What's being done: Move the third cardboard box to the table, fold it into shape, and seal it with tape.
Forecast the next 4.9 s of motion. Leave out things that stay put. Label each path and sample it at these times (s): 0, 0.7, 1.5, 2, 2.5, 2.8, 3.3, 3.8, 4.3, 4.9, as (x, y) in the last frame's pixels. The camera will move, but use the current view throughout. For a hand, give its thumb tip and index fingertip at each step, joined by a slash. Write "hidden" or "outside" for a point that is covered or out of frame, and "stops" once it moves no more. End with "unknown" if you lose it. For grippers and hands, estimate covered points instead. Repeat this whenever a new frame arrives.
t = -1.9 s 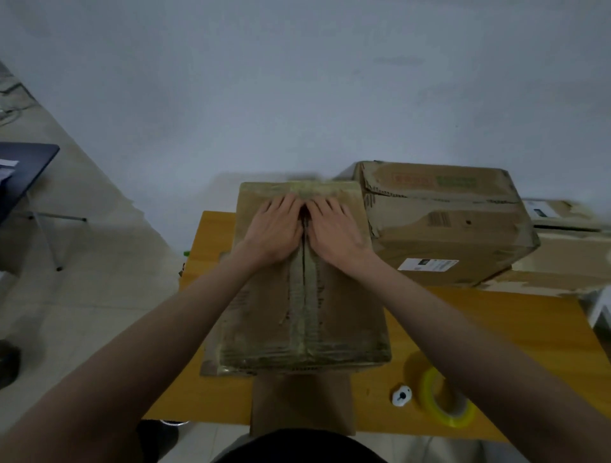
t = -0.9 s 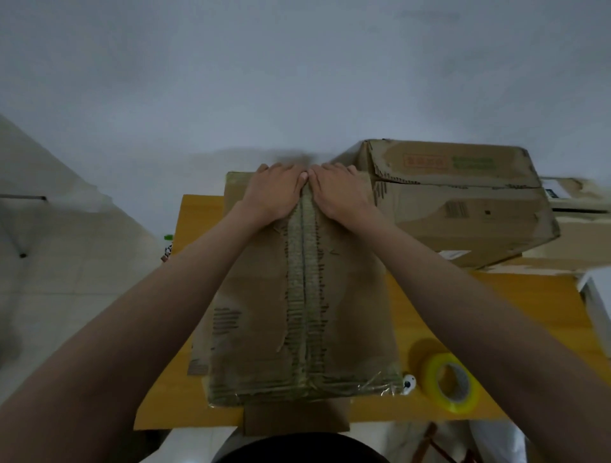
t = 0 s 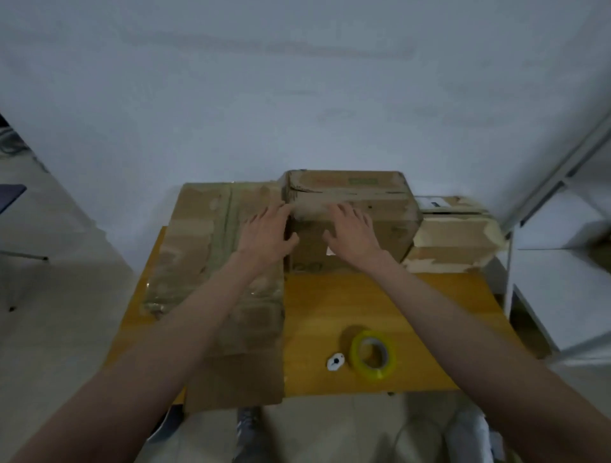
yellow packing tape roll: (372, 354) (372, 354) (373, 348) (359, 331) (339, 342) (318, 346) (251, 296) (214, 283) stops
left hand: (297, 233)/(292, 206) (339, 345)/(337, 322) (357, 351)/(355, 325) (347, 319)/(345, 319) (303, 307)/(305, 319) (279, 292)/(273, 300) (152, 297)/(137, 327) (142, 289)/(119, 314) (148, 294)/(131, 314) (171, 322)/(156, 287)
right hand: (327, 230)/(327, 205) (383, 347)/(380, 325) (373, 367)/(374, 347) (360, 356)/(361, 343) (341, 332)/(337, 333) (317, 359)/(325, 332) (221, 314)/(219, 268) (175, 294)/(170, 260) (176, 293)/(169, 262) (211, 293)/(220, 265)

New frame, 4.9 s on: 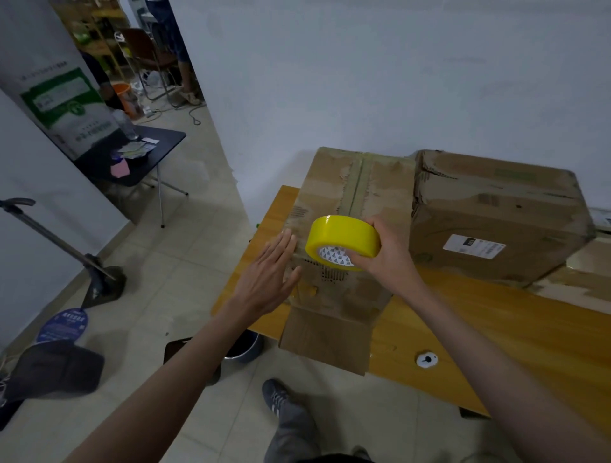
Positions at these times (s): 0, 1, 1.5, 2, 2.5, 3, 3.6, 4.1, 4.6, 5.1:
yellow packing tape roll: (342, 242) (382, 250) (413, 260) (423, 263) (465, 285) (449, 298) (433, 298) stops
small white oval cutter: (427, 360) (427, 360) (427, 360) (427, 360) (427, 360) (427, 360) (427, 360) (424, 359) (457, 346) (491, 311)
left hand: (299, 266)/(291, 233) (335, 282)/(321, 235) (334, 291)/(327, 240) (372, 292)/(358, 240) (366, 300)/(364, 246) (380, 310)/(382, 252) (405, 320)/(408, 261) (404, 320)/(405, 262) (411, 303)/(407, 263) (430, 264)/(418, 257)
right hand: (342, 251)/(356, 227) (381, 257)/(395, 229) (416, 263)/(419, 240) (419, 268)/(438, 245) (466, 286)/(467, 260) (448, 299)/(453, 284) (431, 315)/(450, 293) (435, 366)/(423, 352) (459, 349)/(456, 342) (490, 313)/(495, 301)

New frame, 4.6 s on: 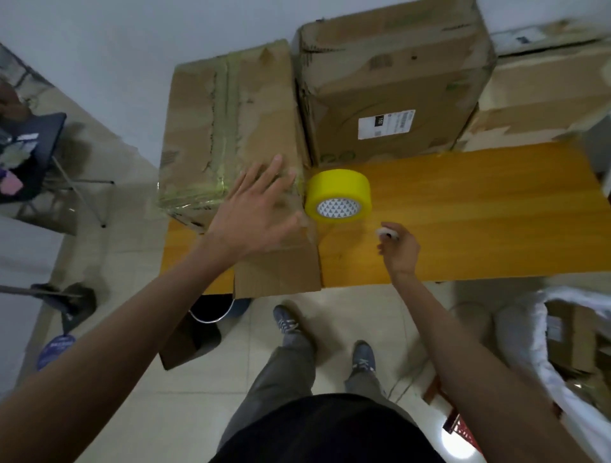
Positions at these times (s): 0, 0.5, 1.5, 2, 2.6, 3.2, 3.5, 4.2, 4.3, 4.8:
yellow packing tape roll: (338, 197) (338, 197) (342, 184) (343, 185) (335, 188) (334, 190) (327, 185) (365, 183) (373, 182) (388, 184)
small white oval cutter: (387, 233) (387, 189) (316, 185) (317, 192) (353, 253) stops
left hand: (301, 214)/(292, 171) (314, 163)/(303, 159) (328, 174)/(330, 180) (325, 175)/(340, 179) (330, 175)/(347, 173) (330, 178)/(348, 176) (308, 173)/(323, 169) (363, 173)/(347, 155) (371, 175)/(357, 154) (368, 165)/(370, 153)
right hand: (387, 236)/(384, 230) (385, 192)/(389, 177) (307, 180)/(313, 178) (315, 191)/(314, 193) (354, 254)/(358, 249) (341, 210)/(362, 165) (347, 198)/(353, 166) (370, 206)/(397, 178) (368, 210)/(398, 185) (374, 194)/(400, 196)

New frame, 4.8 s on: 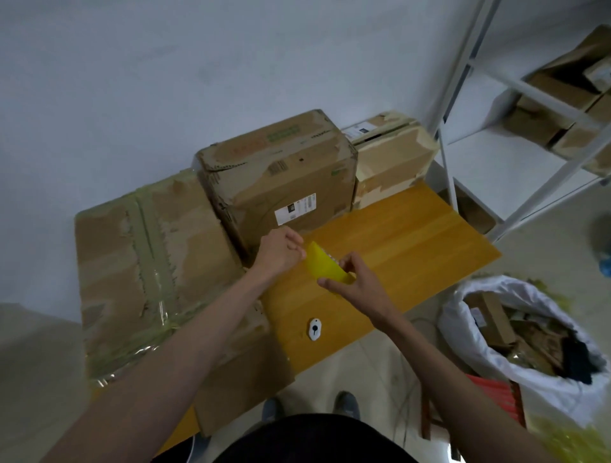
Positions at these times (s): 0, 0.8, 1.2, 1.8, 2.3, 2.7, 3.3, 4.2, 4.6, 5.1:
yellow packing tape roll: (327, 266) (339, 274) (344, 283) (356, 288) (353, 297) stops
left hand: (303, 254)/(302, 245) (321, 257)/(318, 248) (329, 282)/(315, 275) (311, 305)/(306, 279) (285, 290)/(275, 245) (213, 339)/(187, 291) (165, 336)/(165, 308) (211, 323)/(207, 297) (239, 313)/(237, 294) (214, 318)/(220, 301)
right hand: (320, 279)/(339, 272) (341, 268)/(344, 268) (347, 283)/(350, 281) (359, 303)/(345, 287) (322, 284)/(310, 246) (233, 325)/(200, 290) (197, 320)/(189, 306) (227, 307)/(224, 288) (255, 327)/(250, 285) (232, 315)/(211, 288)

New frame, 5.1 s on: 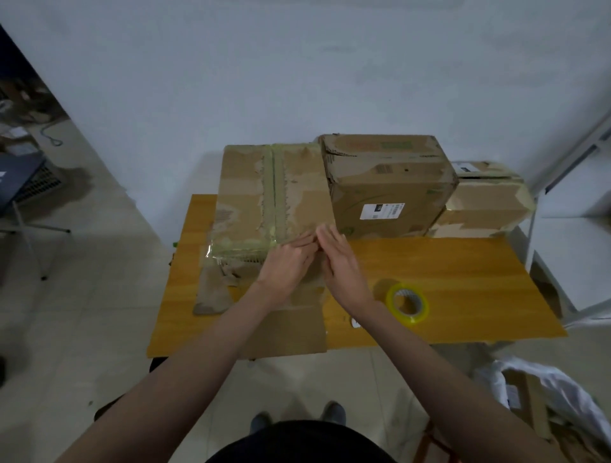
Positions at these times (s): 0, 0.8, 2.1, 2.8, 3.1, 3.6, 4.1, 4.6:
large taped cardboard box: (272, 224) (272, 224) (272, 224) (272, 224) (272, 224) (272, 224) (255, 233) (232, 236)
left hand: (311, 252)/(319, 242) (214, 260)/(211, 250) (239, 257)/(253, 240) (214, 260)/(214, 236) (215, 263)/(209, 234) (277, 264)/(273, 232) (239, 268)/(211, 216) (210, 255)/(192, 230)
right hand: (326, 256)/(319, 228) (242, 257)/(242, 252) (289, 259)/(290, 247) (317, 254)/(315, 240) (325, 256)/(316, 241) (319, 255)/(314, 239) (285, 250)/(294, 227) (276, 232)/(270, 221)

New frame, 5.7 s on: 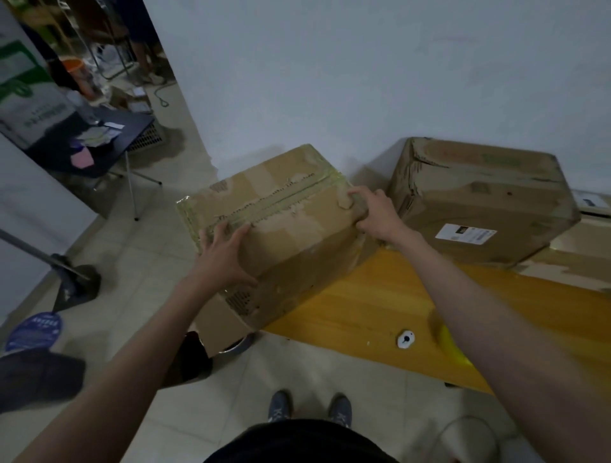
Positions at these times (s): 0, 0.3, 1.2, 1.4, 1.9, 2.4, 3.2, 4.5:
large taped cardboard box: (277, 234) (267, 246) (284, 236) (286, 237) (279, 229) stops
yellow packing tape roll: (454, 344) (454, 344) (454, 344) (454, 344) (454, 344) (481, 351) (466, 327) (449, 258)
left hand: (257, 286)/(246, 221) (219, 295)/(230, 226) (222, 254)/(251, 196) (225, 258)/(252, 198) (344, 257)/(360, 208) (423, 321)/(431, 290) (423, 316)/(428, 300) (420, 192)/(415, 191)
right hand: (361, 225)/(349, 194) (345, 262)/(339, 212) (348, 274)/(357, 235) (359, 276)/(362, 235) (380, 286)/(405, 241) (489, 363)/(500, 336) (452, 342)/(455, 332) (448, 223)/(439, 240)

